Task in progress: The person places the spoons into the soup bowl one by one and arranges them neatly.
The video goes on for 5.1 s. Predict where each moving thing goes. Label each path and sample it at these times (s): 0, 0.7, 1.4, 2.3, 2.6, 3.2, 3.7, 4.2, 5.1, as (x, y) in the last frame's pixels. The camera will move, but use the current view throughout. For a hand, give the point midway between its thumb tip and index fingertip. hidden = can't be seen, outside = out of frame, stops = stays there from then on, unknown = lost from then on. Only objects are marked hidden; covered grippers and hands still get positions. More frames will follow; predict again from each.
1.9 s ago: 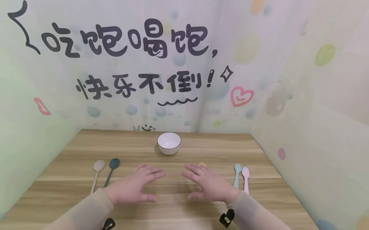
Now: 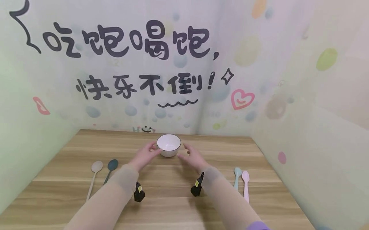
white bowl with dark rim: (169, 145) (169, 145) (169, 145) (170, 147) (171, 150) (173, 154) (174, 158) (175, 162) (177, 169)
left hand: (159, 145) (162, 146) (161, 145) (163, 149) (163, 152) (165, 156) (166, 161) (166, 165) (168, 172)
right hand: (180, 149) (177, 146) (176, 145) (177, 148) (178, 150) (180, 155) (182, 159) (183, 162) (186, 170)

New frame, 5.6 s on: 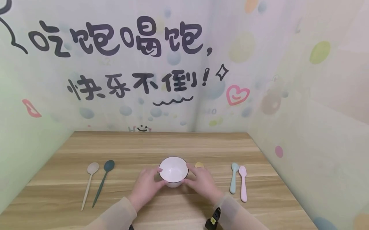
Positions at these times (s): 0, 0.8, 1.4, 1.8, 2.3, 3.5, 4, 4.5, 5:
long yellow spoon: (199, 165) (199, 165) (199, 165) (199, 165) (199, 165) (204, 173) stops
right hand: (183, 172) (184, 173) (189, 174) (207, 176) (209, 181) (209, 182) (210, 183) (212, 184) (214, 185)

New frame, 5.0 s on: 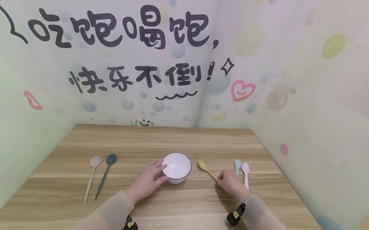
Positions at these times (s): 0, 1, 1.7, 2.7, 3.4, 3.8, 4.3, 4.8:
long yellow spoon: (211, 174) (203, 156) (191, 160) (211, 153) (215, 154) (210, 154) (207, 159) (204, 159)
right hand: (217, 182) (212, 163) (200, 163) (210, 159) (218, 165) (217, 164) (215, 166) (212, 166)

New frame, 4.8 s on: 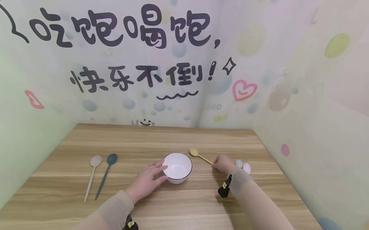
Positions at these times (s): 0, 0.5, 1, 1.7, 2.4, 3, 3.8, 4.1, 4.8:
long yellow spoon: (205, 159) (203, 158) (201, 150) (190, 156) (183, 162) stops
right hand: (213, 166) (210, 163) (210, 155) (201, 156) (192, 155) (189, 153) (199, 143) (208, 146) (231, 157)

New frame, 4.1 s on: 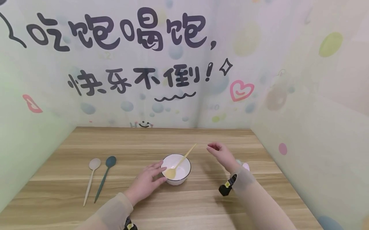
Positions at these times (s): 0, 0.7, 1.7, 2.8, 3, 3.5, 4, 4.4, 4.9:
light blue spoon: (239, 163) (239, 163) (234, 176) (230, 177) (225, 175) (220, 173) (220, 172) (224, 170) (224, 170)
right hand: (206, 146) (229, 157) (234, 176) (230, 178) (225, 177) (220, 176) (220, 175) (226, 171) (227, 170)

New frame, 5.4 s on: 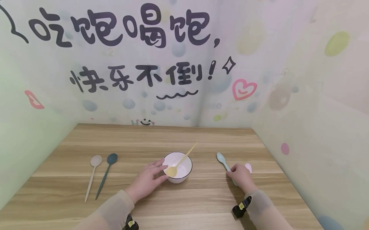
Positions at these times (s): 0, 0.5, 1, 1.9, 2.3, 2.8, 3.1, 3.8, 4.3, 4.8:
light blue spoon: (228, 169) (225, 165) (224, 154) (209, 149) (202, 151) (195, 157) (190, 161) (183, 164) stops
right hand: (228, 173) (227, 170) (226, 160) (214, 154) (209, 155) (202, 158) (197, 161) (191, 161) (188, 161) (186, 161)

